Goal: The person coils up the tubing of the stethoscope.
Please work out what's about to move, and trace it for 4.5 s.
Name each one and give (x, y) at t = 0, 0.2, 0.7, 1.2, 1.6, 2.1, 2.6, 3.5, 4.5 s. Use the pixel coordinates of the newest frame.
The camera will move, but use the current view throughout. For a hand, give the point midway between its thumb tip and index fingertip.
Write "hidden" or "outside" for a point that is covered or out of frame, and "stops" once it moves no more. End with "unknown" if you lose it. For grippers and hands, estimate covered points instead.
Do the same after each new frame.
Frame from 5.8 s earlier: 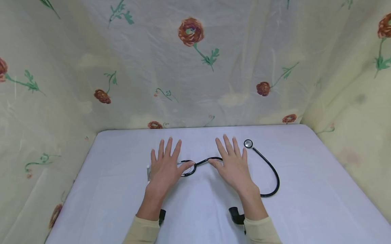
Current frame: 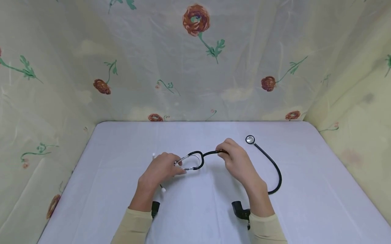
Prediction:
black stethoscope: (208, 153) (209, 154) (211, 160) (216, 169) (218, 170) (213, 155) (202, 144) (188, 143) (206, 168)
left hand: (192, 167) (195, 167) (205, 176) (213, 181) (212, 181) (209, 168) (203, 159) (192, 154) (202, 175)
right hand: (223, 151) (220, 152) (216, 153) (217, 155) (214, 158) (213, 159) (209, 163) (211, 169) (223, 155)

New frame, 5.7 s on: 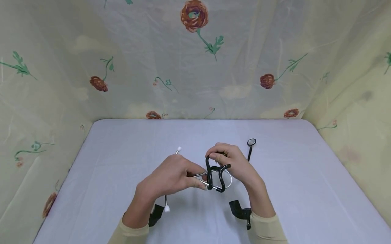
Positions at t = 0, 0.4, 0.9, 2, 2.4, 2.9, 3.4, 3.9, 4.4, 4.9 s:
black stethoscope: (216, 171) (211, 160) (203, 149) (194, 148) (202, 159) (210, 170) (209, 172) (206, 165) (200, 157) (192, 151)
left hand: (212, 182) (209, 170) (203, 162) (196, 159) (201, 168) (206, 177) (206, 180) (204, 172) (199, 166) (190, 162)
right hand: (215, 153) (213, 157) (211, 165) (218, 169) (219, 160) (219, 150) (214, 151) (217, 160) (215, 164) (210, 169)

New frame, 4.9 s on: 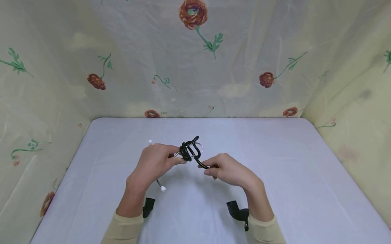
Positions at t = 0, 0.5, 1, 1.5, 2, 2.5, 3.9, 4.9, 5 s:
black stethoscope: (191, 150) (190, 148) (192, 157) (206, 175) (217, 189) (210, 165) (194, 142) (200, 143) (201, 142)
left hand: (188, 161) (190, 159) (192, 165) (204, 180) (210, 192) (210, 173) (201, 151) stops
right hand: (208, 167) (209, 171) (208, 170) (212, 164) (216, 165) (219, 162) (213, 163) (214, 159) (214, 159)

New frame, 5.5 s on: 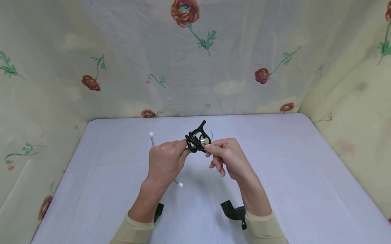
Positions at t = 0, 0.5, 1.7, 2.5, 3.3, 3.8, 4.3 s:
black stethoscope: (197, 139) (197, 138) (198, 138) (195, 137) (194, 153) (193, 163) (191, 164)
left hand: (197, 146) (197, 146) (200, 146) (197, 146) (193, 158) (192, 166) (189, 168)
right hand: (213, 150) (212, 147) (211, 146) (210, 140) (218, 143) (220, 144) (221, 145)

